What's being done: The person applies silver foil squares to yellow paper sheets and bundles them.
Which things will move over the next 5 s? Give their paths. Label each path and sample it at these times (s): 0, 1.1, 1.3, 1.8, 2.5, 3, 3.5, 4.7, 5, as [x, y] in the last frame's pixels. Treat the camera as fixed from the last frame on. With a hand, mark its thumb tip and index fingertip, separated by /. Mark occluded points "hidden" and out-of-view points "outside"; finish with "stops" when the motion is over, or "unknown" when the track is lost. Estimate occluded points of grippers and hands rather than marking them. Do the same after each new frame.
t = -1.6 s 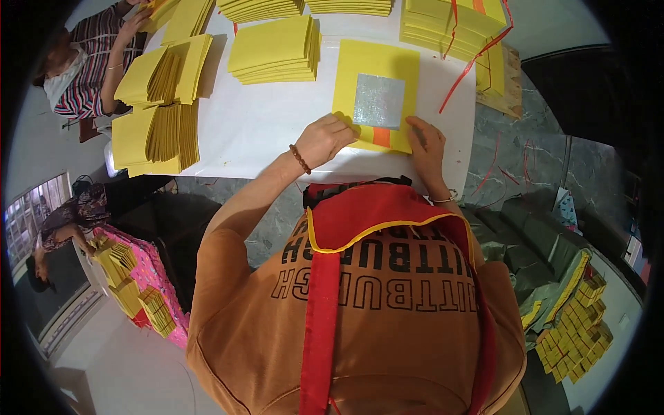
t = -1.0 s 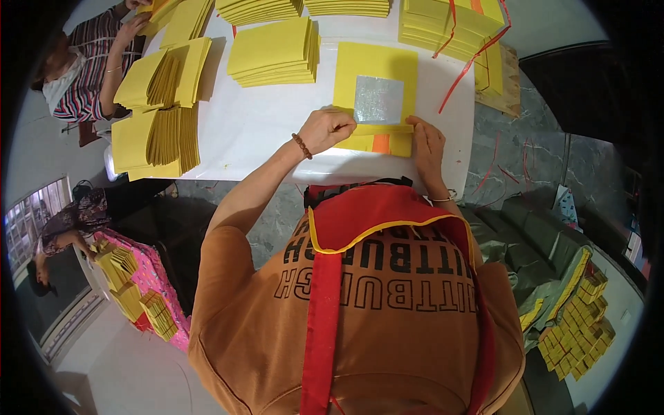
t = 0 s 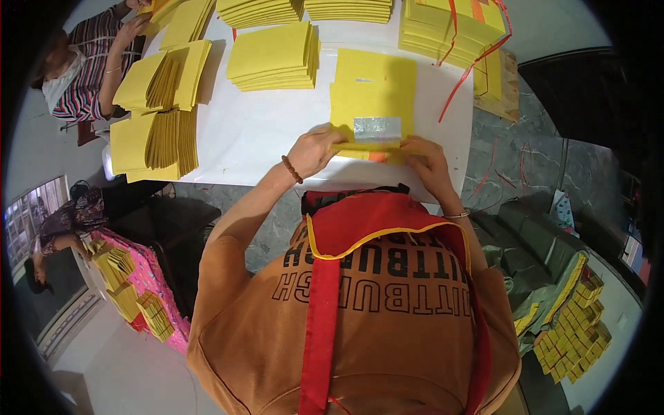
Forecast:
yellow paper packet with silver foil square: [371, 122] [373, 107] [371, 109] [373, 109] [381, 60] [278, 50] [270, 46] stops
yellow paper packet with silver foil square: [376, 68] [376, 68] [376, 68] [376, 68] [376, 68] [376, 68] [376, 68] [375, 101] [376, 99]
left hand: [340, 147]/[342, 139] [352, 107]/[343, 91] [387, 122]/[388, 95] [382, 129]/[386, 102] [336, 83]/[356, 56] [262, 79]/[280, 55] [263, 82]/[275, 49] [349, 129]/[349, 128] [348, 128]/[348, 128]
right hand: [407, 155]/[405, 145] [400, 109]/[413, 102] [404, 112]/[413, 107] [380, 158]/[385, 129] [426, 135]/[443, 114] [415, 134]/[424, 114] [406, 139]/[406, 124] [415, 132]/[406, 123] [416, 133]/[408, 122]

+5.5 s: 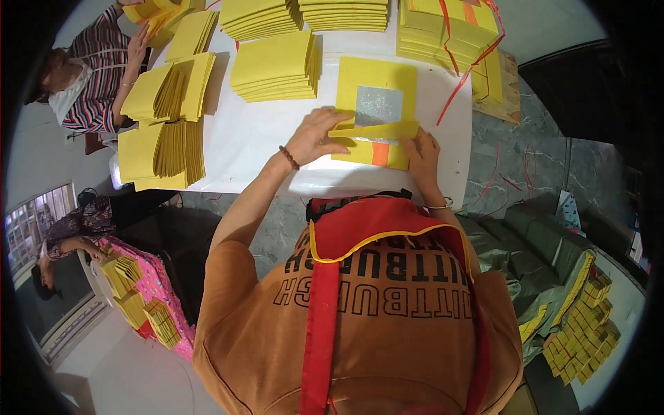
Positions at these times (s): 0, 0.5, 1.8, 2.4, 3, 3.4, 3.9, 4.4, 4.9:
yellow paper packet with silver foil square: [377, 107] [374, 137] [376, 125] [373, 120] [377, 117] [275, 42] hidden hidden hidden
stack of folded yellow paper: [274, 68] [274, 68] [274, 68] [274, 68] [274, 68] [274, 68] [270, 67] [268, 68] [258, 68]
left hand: [344, 139]/[350, 124] [340, 163]/[346, 154] [368, 131]/[360, 111] [375, 146]/[376, 114] [372, 129]/[386, 111] [257, 66]/[275, 38] [263, 77]/[245, 59] [262, 69]/[268, 71] [256, 80]/[256, 66]
right hand: [402, 142]/[405, 129] [401, 170]/[402, 152] [402, 134]/[408, 119] [377, 132]/[386, 108] [432, 109]/[437, 95] [433, 111]/[439, 99] [302, 68]/[332, 55] [309, 76]/[335, 59] [312, 81]/[339, 46]

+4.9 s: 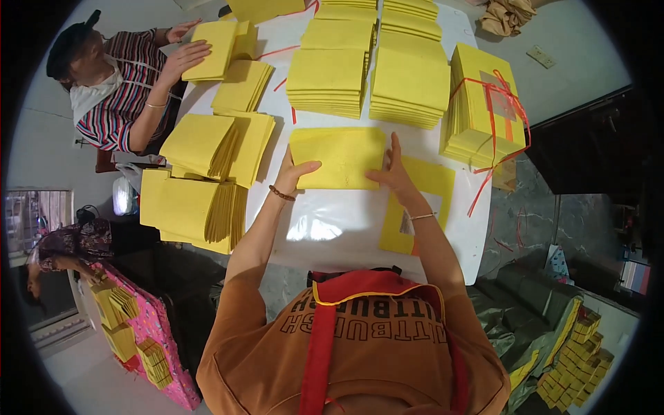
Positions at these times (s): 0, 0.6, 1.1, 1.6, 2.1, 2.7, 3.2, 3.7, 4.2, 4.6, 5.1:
stack of folded yellow paper: [337, 158] [342, 158] [349, 151] [349, 154] [335, 160] [356, 162] [350, 168] [343, 170] [339, 171] [332, 152] [325, 135]
left hand: [320, 161]/[313, 141] [328, 183]/[324, 159] [343, 185]/[303, 137] [348, 180]/[326, 145] [329, 158]/[330, 151] [324, 162]/[310, 139] [322, 158]/[309, 143] [317, 155]/[304, 149] [326, 157]/[299, 152] [311, 155]/[292, 155] [309, 137]/[281, 141]
right hand: [368, 170]/[391, 136] [360, 184]/[374, 139] [370, 174]/[368, 158] [358, 186]/[363, 126] [370, 165]/[383, 154] [388, 165]/[367, 165] [385, 169]/[361, 169] [377, 173]/[357, 173] [372, 176]/[354, 175] [353, 158]/[363, 135] [396, 149]/[397, 139]

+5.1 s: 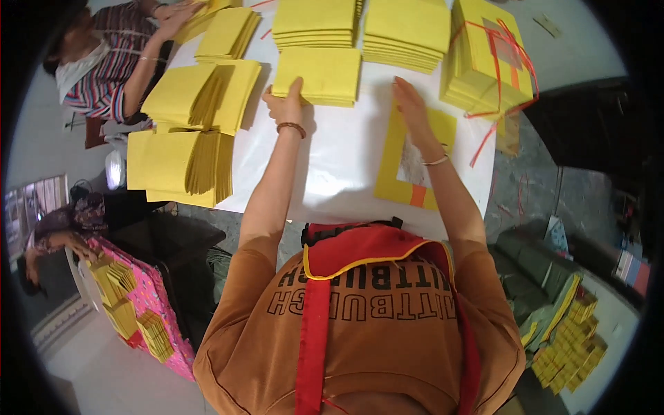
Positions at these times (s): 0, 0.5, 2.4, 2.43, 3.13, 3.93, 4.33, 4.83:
yellow paper packet with silver foil square: [415, 158] [418, 155] [433, 144] [434, 144] [427, 148] [415, 166] [416, 155] [412, 150]
left hand: [300, 79]/[271, 87] [383, 166]/[376, 140] [404, 166]/[406, 134] [406, 166]/[407, 136] [397, 177]/[403, 157] [384, 184]/[394, 175] [386, 180]/[384, 170] [384, 151]/[376, 148]
right hand: [394, 91]/[395, 82] [446, 165]/[453, 152] [444, 160]/[448, 144] [447, 159]/[450, 143] [457, 162]/[462, 146] [444, 187]/[438, 169] [441, 193]/[432, 176] [435, 160]/[443, 149]

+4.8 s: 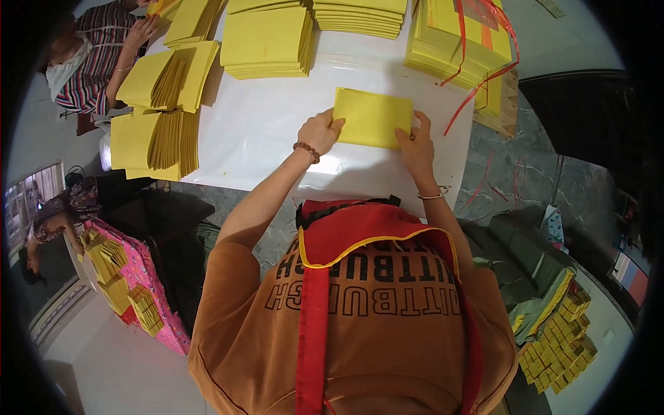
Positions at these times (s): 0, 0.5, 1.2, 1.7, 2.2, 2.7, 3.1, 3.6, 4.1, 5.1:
yellow paper packet with silver foil square: [372, 118] [372, 118] [372, 118] [372, 118] [372, 118] [343, 65] [268, 35] [269, 44] [275, 42] [267, 31]
red plastic string: [496, 19] [496, 19] [496, 19] [496, 19] [496, 19] [496, 19] [496, 19] [496, 19] [496, 19] [508, 6]
left hand: [343, 120]/[336, 119] [341, 107]/[332, 105] [387, 136]/[392, 112] [371, 117]/[373, 94] [362, 151]/[373, 124] [302, 71]/[322, 55] [251, 53]/[262, 33] [246, 50]/[224, 41] [244, 51]/[242, 50] [469, 10]/outside
right hand: [400, 129]/[411, 118] [399, 130]/[409, 119] [401, 128]/[410, 118] [369, 142]/[383, 119] [374, 143]/[390, 116] [398, 108]/[399, 94] [323, 65]/[326, 59] [288, 54]/[304, 44] [288, 59]/[316, 45] [503, 20]/[502, 21]

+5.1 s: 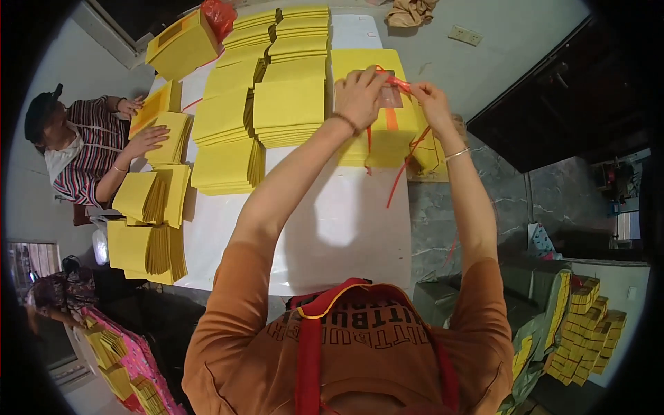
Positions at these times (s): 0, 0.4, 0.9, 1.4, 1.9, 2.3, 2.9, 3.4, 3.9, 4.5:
red plastic string: [398, 84] [397, 75] [394, 88] [396, 84] [398, 83] [397, 80] [408, 78] [403, 79] [439, 74] [455, 291]
left hand: [377, 97]/[382, 83] [374, 30]/[382, 35] [429, 236]/[455, 231] [385, 87]/[386, 77] [393, 85]/[392, 84] [388, 75]/[388, 77] [397, 51]/[400, 53] [477, 43]/[491, 38] [352, 62]/[357, 65] [403, 264]/[406, 263]
right hand: [413, 89]/[413, 89] [431, 67]/[421, 68] [389, 88]/[386, 83] [407, 78]/[401, 73] [395, 82]/[394, 78] [392, 84]/[391, 82] [407, 82]/[405, 79] [406, 89]/[405, 87] [514, 94]/[497, 91] [489, 169]/[485, 169]

